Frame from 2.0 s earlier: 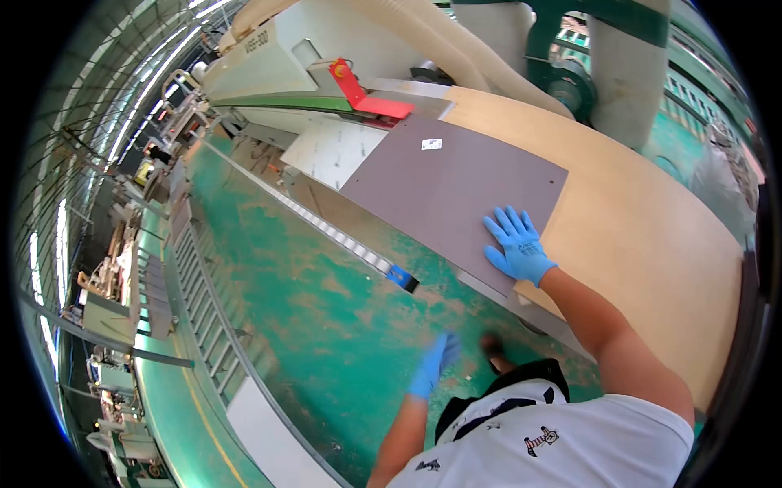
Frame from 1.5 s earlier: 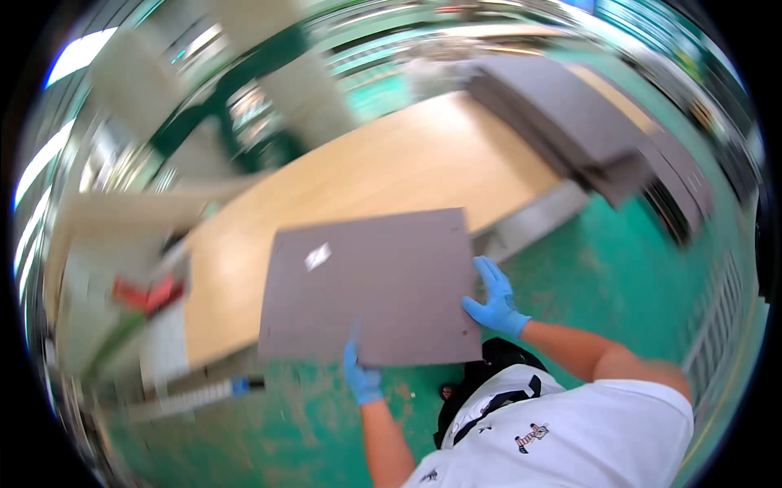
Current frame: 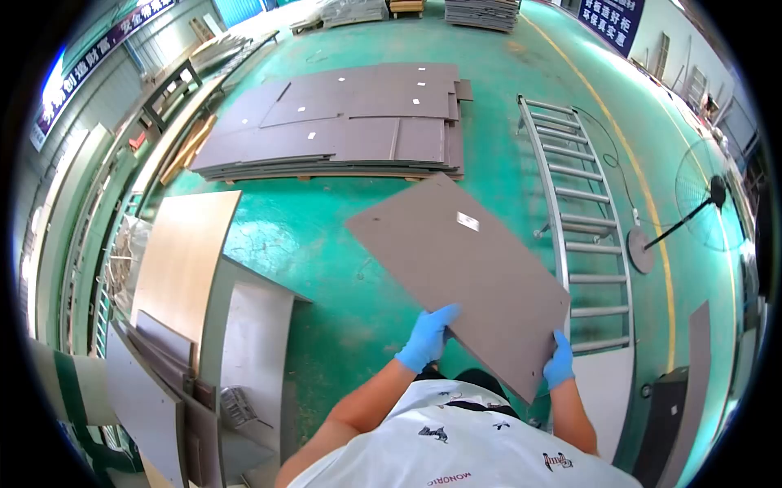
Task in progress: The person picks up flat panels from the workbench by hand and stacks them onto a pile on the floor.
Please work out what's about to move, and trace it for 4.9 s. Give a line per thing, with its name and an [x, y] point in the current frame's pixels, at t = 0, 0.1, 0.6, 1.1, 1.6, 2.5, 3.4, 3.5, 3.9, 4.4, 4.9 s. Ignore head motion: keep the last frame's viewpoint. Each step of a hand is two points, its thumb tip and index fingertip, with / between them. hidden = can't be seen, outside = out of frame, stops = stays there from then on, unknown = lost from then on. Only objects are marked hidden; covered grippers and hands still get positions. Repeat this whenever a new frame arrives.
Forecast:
gray drilled panel with white label: [462, 278] [486, 264] [516, 174] [460, 122] [448, 123] [442, 144] [390, 140] [390, 141] [393, 137] [392, 137] [418, 128]
square gray panel with groove: [364, 138] [364, 138] [364, 138] [364, 138] [364, 138] [363, 128] [330, 114] [331, 117] [345, 124] [350, 121] [361, 127]
left hand: [449, 312]/[454, 300] [476, 276]/[480, 269] [493, 166]/[497, 174] [440, 142]/[444, 149] [416, 161]/[419, 168] [365, 128]/[366, 134] [333, 112]/[332, 118] [335, 117]/[331, 122] [349, 123]/[344, 131] [353, 118]/[351, 125] [366, 127]/[364, 134]
right hand: [556, 332]/[546, 326] [570, 323]/[561, 318] [576, 202]/[566, 206] [495, 113]/[493, 118] [478, 105]/[477, 110] [482, 126]/[485, 132] [426, 136]/[430, 143] [423, 137]/[430, 145] [418, 137]/[423, 144] [421, 130]/[425, 137] [426, 121]/[428, 129]

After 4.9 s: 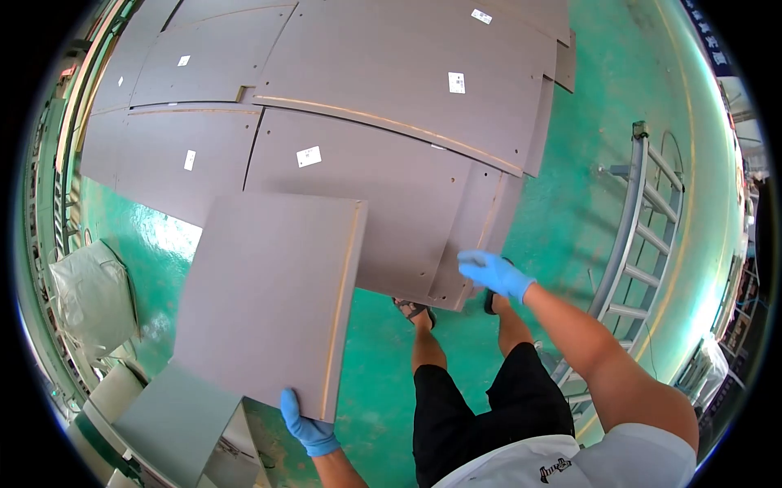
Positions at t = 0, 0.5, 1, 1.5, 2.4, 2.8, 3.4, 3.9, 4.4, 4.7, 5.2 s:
square gray panel with groove: [271, 299] [360, 266] [341, 226] [329, 209] stops
left hand: [285, 394]/[284, 370] [372, 360]/[374, 338] [376, 305]/[381, 297] [374, 442]/[379, 442] outside outside outside outside outside outside outside
right hand: [462, 266]/[460, 256] [440, 279]/[424, 273] [435, 254]/[435, 245] [521, 367]/[520, 362] [356, 471]/[360, 463] outside outside outside outside outside outside

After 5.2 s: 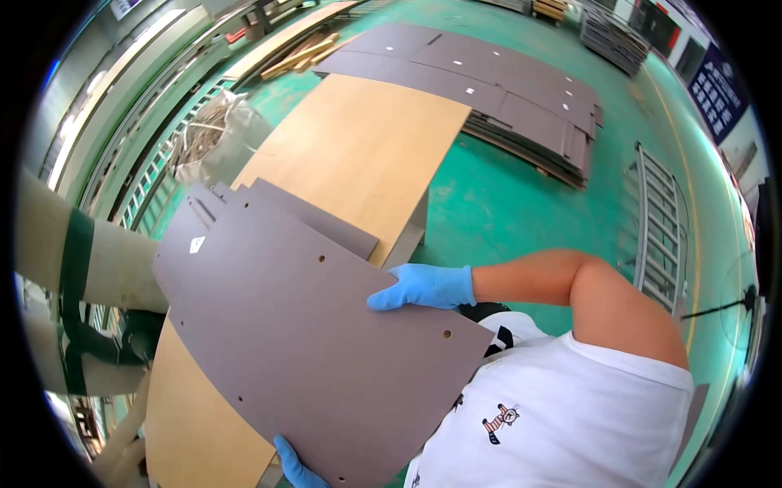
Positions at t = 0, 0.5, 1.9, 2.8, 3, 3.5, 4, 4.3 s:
plain gray panel with drilled holes: [312, 335] [487, 237] [682, 149] [663, 85] [657, 72] [642, 53] [614, 27] [591, 14]
long gray grooved panel with label and smudge: hidden hidden [704, 127] [671, 65] [664, 53] [644, 34] [604, 7] outside
left hand: [278, 441]/[284, 424] [432, 409]/[409, 362] [663, 127]/[658, 131] [651, 73]/[645, 77] [647, 63]/[642, 66] [632, 50]/[627, 54] [605, 30]/[601, 36] [585, 19]/[581, 23]
right hand: [378, 298]/[374, 306] [576, 217]/[534, 206] [690, 192]/[687, 197] [678, 113]/[674, 118] [672, 100]/[669, 105] [658, 72]/[655, 76] [631, 40]/[629, 44] [605, 25]/[603, 28]

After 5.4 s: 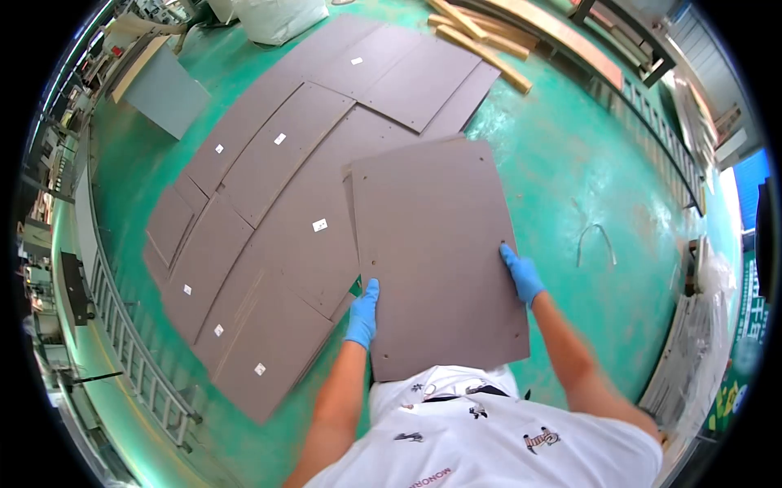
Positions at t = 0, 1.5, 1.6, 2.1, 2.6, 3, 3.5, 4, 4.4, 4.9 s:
plain gray panel with drilled holes: [440, 256] [383, 156] [383, 156] [387, 156] [386, 165] [365, 216] [330, 233] [329, 225] [331, 243] [314, 255]
long gray grooved panel with label and smudge: [403, 146] hidden hidden hidden [386, 159] stops
left hand: [377, 278]/[386, 284] [371, 189]/[374, 200] [373, 194]/[377, 205] [369, 196]/[366, 206] [387, 208]/[383, 217] [373, 266]/[370, 274] [339, 285]/[340, 291] [332, 272]/[335, 278] [337, 293]/[339, 298] [311, 309]/[317, 310]
right hand: [506, 243]/[501, 256] [415, 130]/[423, 138] [416, 129]/[424, 135] [449, 153]/[453, 151] [446, 168]/[453, 160] [428, 206]/[435, 197] [390, 232]/[399, 218] [384, 223]/[396, 207] [388, 239]/[396, 220] [367, 241]/[372, 242]

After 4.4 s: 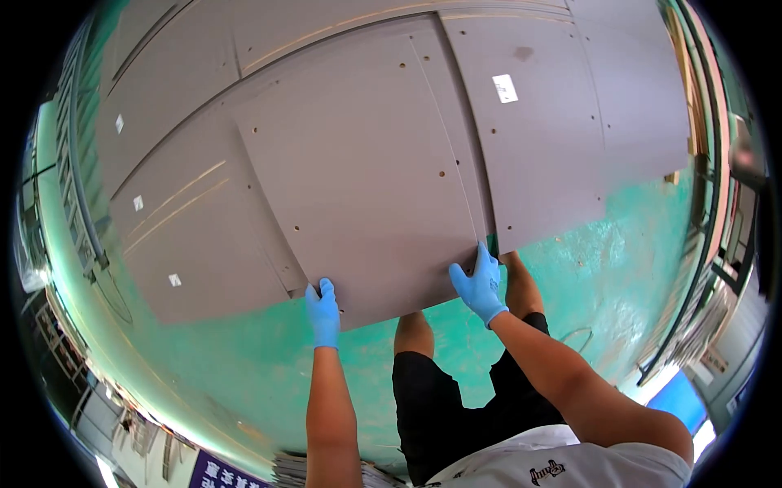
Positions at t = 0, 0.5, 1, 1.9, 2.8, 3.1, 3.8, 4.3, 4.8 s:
plain gray panel with drilled holes: [363, 189] [310, 212] [246, 234] [216, 220] [247, 213] [242, 206] [240, 202] [239, 205] [234, 219]
plain gray panel with drilled holes: [455, 152] [455, 152] [455, 152] [374, 182] [379, 160] [376, 158] stops
left hand: [323, 279]/[322, 281] [271, 300]/[279, 297] [219, 313]/[218, 310] [253, 308]/[266, 301] [289, 297]/[303, 289] [290, 290]/[303, 288] [311, 286]/[331, 264] [312, 284]/[333, 265] [389, 420]/[398, 420]
right hand: [454, 268]/[484, 242] [427, 265]/[429, 259] [318, 296]/[322, 286] [422, 268]/[411, 271] [441, 249]/[425, 250] [443, 248]/[423, 250] [527, 233]/[513, 228] [513, 219]/[510, 218] [546, 333]/[550, 336]

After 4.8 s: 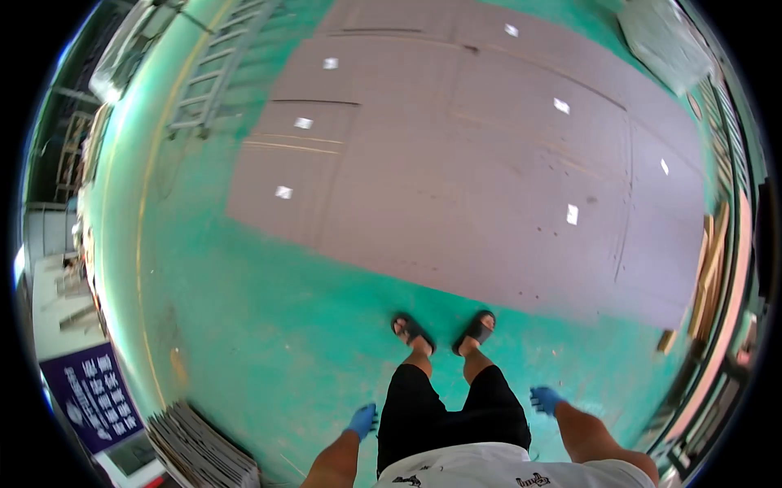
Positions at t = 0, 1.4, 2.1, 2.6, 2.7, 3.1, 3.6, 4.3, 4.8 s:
gray drilled panel with white label: hidden [349, 13] [349, 13] [349, 13] [349, 13] [349, 13] [349, 13] [349, 13] [393, 28]
square gray panel with groove: [391, 12] [391, 12] [391, 12] [391, 12] [391, 12] [391, 12] [391, 12] [400, 8] outside
left hand: [372, 401]/[376, 408] [172, 330]/[176, 335] [147, 144]/[150, 145] [169, 94]/[172, 99] [173, 84]/[174, 88] [230, 2]/[231, 6] outside outside outside
right hand: [529, 387]/[530, 393] [159, 205]/[168, 206] [176, 163]/[182, 171] [210, 38]/[217, 42] [210, 28]/[216, 31] [233, 31]/[238, 40] [277, 8]/[280, 17] [360, 15]/[360, 28] [358, 21]/[358, 30]

